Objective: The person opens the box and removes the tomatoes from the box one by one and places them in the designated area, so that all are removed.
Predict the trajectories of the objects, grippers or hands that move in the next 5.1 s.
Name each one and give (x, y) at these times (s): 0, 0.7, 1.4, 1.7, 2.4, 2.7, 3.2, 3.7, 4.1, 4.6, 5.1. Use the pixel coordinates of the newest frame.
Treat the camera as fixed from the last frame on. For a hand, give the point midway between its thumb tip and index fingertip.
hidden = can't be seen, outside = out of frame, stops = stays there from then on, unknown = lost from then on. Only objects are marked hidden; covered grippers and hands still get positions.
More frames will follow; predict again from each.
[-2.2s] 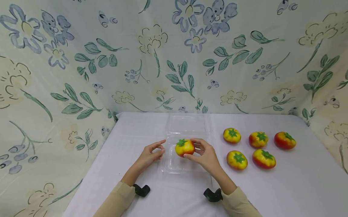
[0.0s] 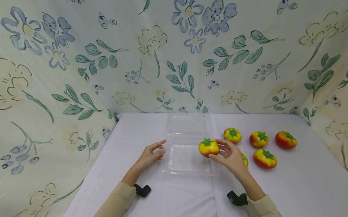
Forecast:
yellow-red tomato with green top: (209, 148) (215, 146) (225, 144) (230, 143) (243, 142) (248, 141) (258, 141) (269, 143) (273, 144) (279, 146) (285, 149)
right hand: (215, 148) (223, 146) (234, 144) (238, 144) (252, 141) (257, 141) (269, 141) (277, 142) (283, 144) (290, 146) (294, 149)

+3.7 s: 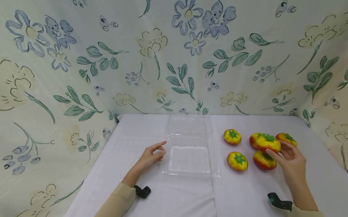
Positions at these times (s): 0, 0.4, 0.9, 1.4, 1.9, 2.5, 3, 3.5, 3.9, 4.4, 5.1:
yellow-red tomato with green top: (268, 144) (273, 145) (279, 147) (284, 150) (287, 153) (290, 155) (291, 157) (291, 159) (291, 160) stops
right hand: (277, 144) (283, 146) (289, 148) (294, 151) (296, 152) (300, 155) (301, 156) (301, 157) (301, 158) stops

